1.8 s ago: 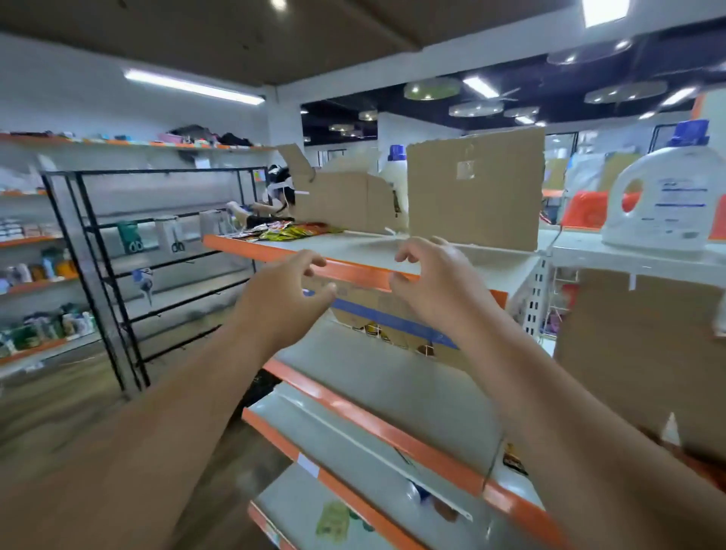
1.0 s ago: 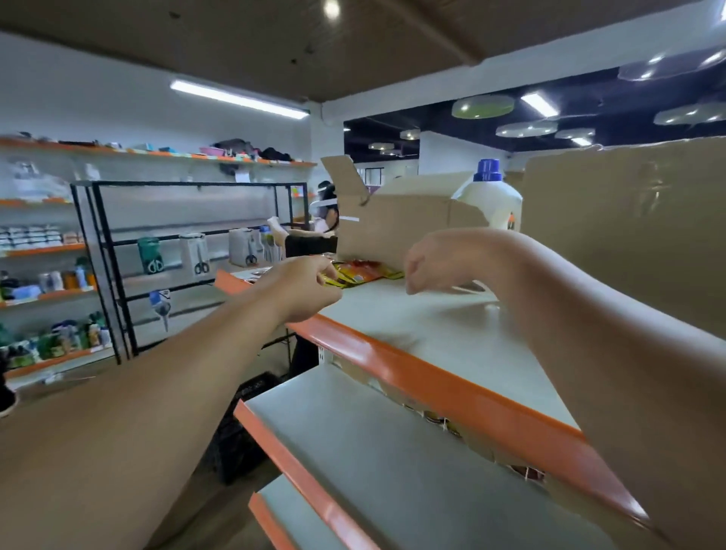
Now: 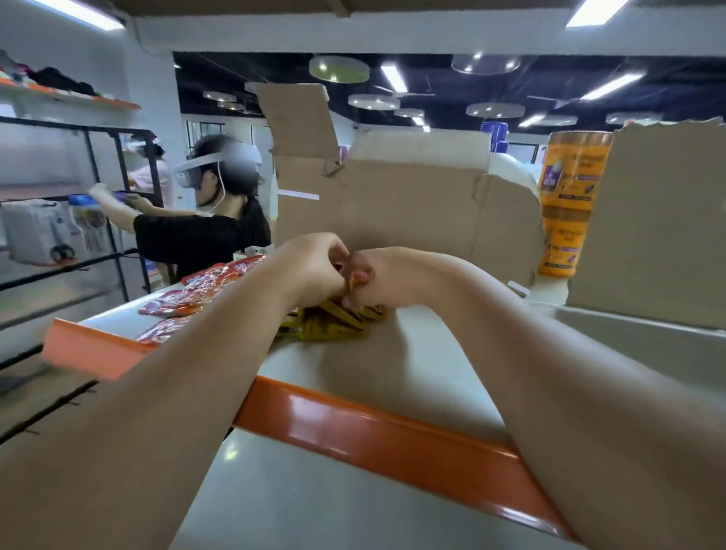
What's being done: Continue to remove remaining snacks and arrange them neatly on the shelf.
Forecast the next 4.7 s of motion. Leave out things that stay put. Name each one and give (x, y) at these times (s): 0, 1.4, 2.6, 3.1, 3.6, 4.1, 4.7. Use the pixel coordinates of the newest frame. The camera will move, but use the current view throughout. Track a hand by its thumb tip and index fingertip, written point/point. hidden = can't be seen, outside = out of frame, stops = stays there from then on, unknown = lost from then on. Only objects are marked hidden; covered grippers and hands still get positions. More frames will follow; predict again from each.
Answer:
red snack packet: hidden (376, 301) hidden hidden outside outside outside
red snack packet: (358, 278) (444, 316) hidden hidden outside outside outside
left hand: (350, 291)/(352, 265) (390, 323)/(391, 291) unknown
right hand: (345, 304)/(353, 301) (428, 328)/(435, 317) unknown

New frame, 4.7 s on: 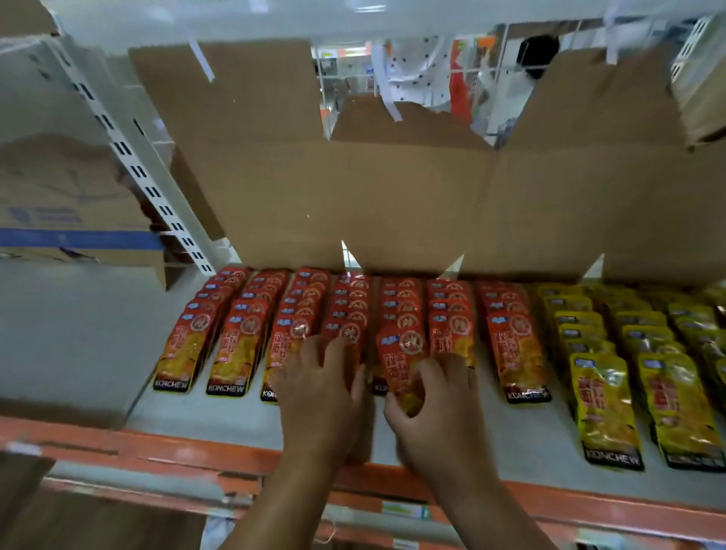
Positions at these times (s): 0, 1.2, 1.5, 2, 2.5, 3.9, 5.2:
left hand: (360, 367)/(344, 344) (363, 375)/(344, 350) (338, 396)/(330, 372) (330, 398)/(338, 378) (330, 397)/(336, 379) unknown
right hand: (384, 394)/(407, 374) (394, 391)/(418, 379) (387, 383)/(416, 360) (371, 369)/(409, 354) (367, 373)/(405, 359) unknown

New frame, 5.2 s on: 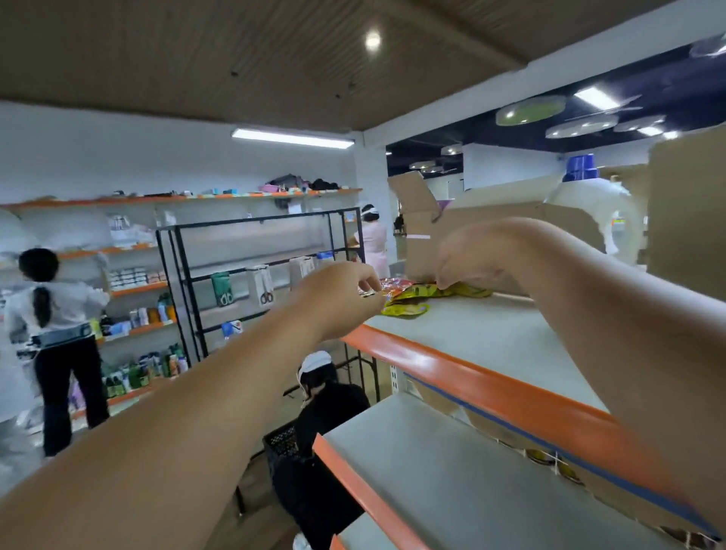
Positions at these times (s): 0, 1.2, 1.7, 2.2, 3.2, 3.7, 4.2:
yellow snack packet: hidden (393, 270) (416, 317) (414, 305) (424, 309) (664, 333) hidden
yellow snack packet: hidden hidden (479, 312) (469, 311) (493, 320) outside hidden
left hand: (384, 294)/(382, 290) (385, 255)/(385, 261) (410, 299)/(419, 292) (413, 311)/(421, 309) (425, 315)/(434, 301) (679, 370)/(686, 324) unknown
right hand: (438, 279)/(446, 282) (459, 264)/(446, 266) (479, 302)/(486, 303) (463, 305)/(465, 306) (474, 326)/(485, 309) outside unknown

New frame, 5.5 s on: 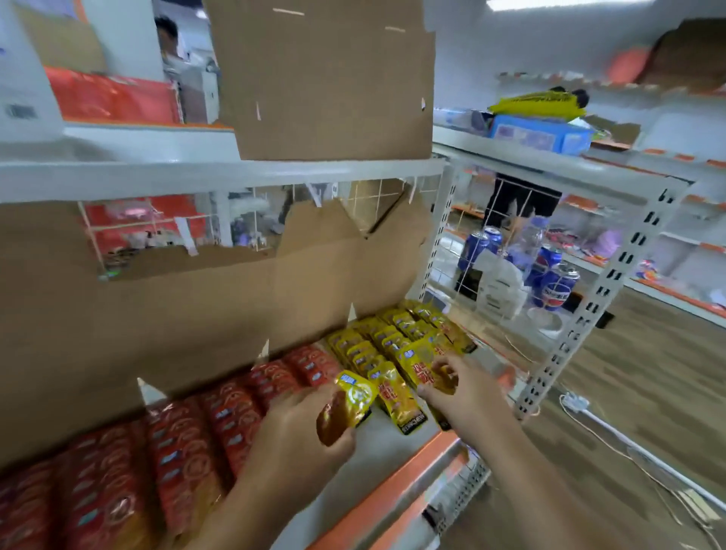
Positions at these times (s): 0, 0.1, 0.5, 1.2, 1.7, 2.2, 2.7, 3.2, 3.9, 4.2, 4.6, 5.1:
yellow snack packet: (345, 406) (372, 398) (433, 384) (432, 379) (432, 378) (416, 389) (406, 390) (405, 392) (416, 390) (428, 399) hidden hidden
yellow snack packet: (429, 370) (436, 355) (464, 350) (453, 330) (453, 327) (453, 328) (454, 328) (455, 328) (458, 329) (462, 334) (462, 334) hidden
left hand: (351, 431)/(344, 404) (388, 423)/(376, 383) (450, 399)/(425, 379) (448, 390)/(418, 374) (448, 389)/(421, 376) (428, 396)/(409, 382) (417, 391)/(386, 377) (418, 397)/(386, 382) (423, 385)/(392, 375) (421, 398)/(392, 380) outside/(252, 531) unknown
right hand: (416, 386)/(429, 367) (426, 367)/(437, 350) (460, 361)/(464, 343) (453, 339)/(456, 329) (455, 338)/(457, 328) (456, 343)/(459, 333) (457, 344)/(460, 333) (458, 342)/(461, 334) (462, 339)/(463, 328) (458, 359)/(458, 342) (401, 438)/(388, 400) unknown

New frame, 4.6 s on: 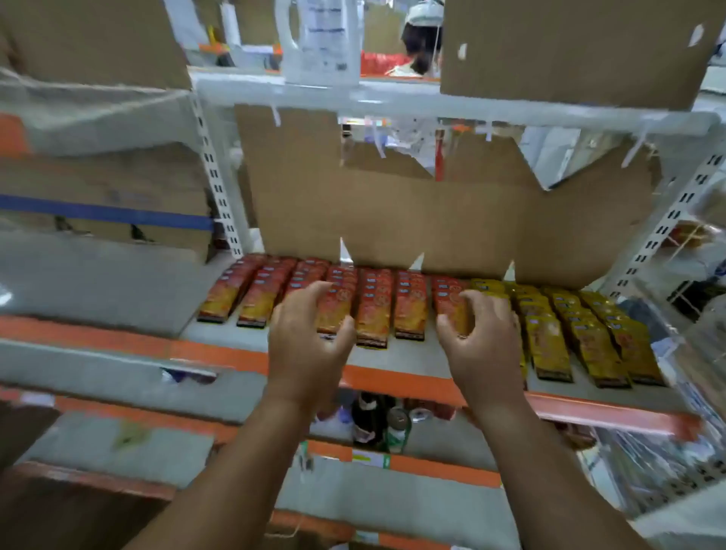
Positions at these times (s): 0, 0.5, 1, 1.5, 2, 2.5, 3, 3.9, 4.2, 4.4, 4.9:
left hand: (347, 318)/(329, 288) outside outside outside outside outside outside outside outside outside outside
right hand: (444, 317)/(458, 300) outside outside outside outside outside outside outside outside outside outside/(3, 38)

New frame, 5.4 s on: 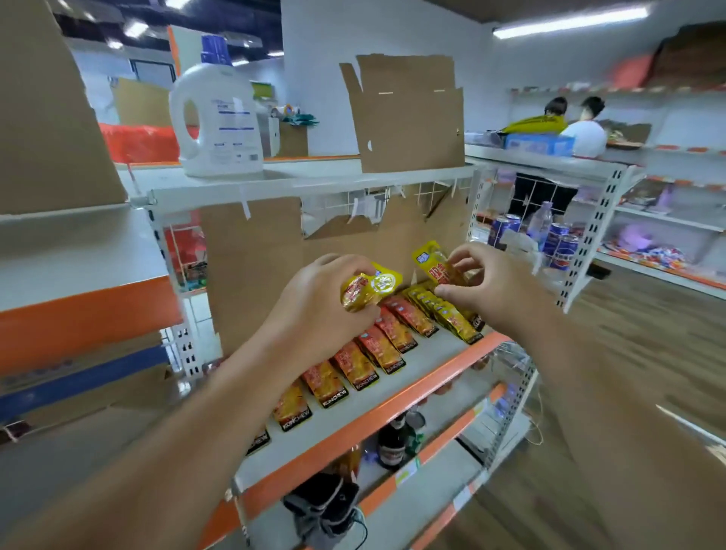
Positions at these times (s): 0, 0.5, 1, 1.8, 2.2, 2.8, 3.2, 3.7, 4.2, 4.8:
yellow snack packet: (368, 289) (422, 302) (454, 316) (446, 329) (447, 330) (450, 322) (448, 322) (494, 296) (487, 296) (486, 298)
yellow snack packet: (445, 278) (478, 283) (488, 293) (473, 309) (472, 310) (478, 314) stops
left hand: (378, 309)/(377, 273) (421, 315)/(424, 298) (461, 324)/(457, 309) (455, 340)/(446, 325) (455, 342)/(446, 327) (463, 333)/(446, 323) (484, 344)/(467, 316) (465, 336)/(449, 326) (460, 344)/(440, 336) (459, 343)/(441, 338)
right hand: (431, 289)/(443, 263) (466, 293)/(480, 274) (480, 299)/(488, 286) (470, 313)/(474, 302) (471, 314)/(474, 303) (463, 330)/(462, 337) (454, 335)/(453, 327) (486, 305)/(497, 298) (483, 300)/(490, 295) (484, 304)/(490, 288)

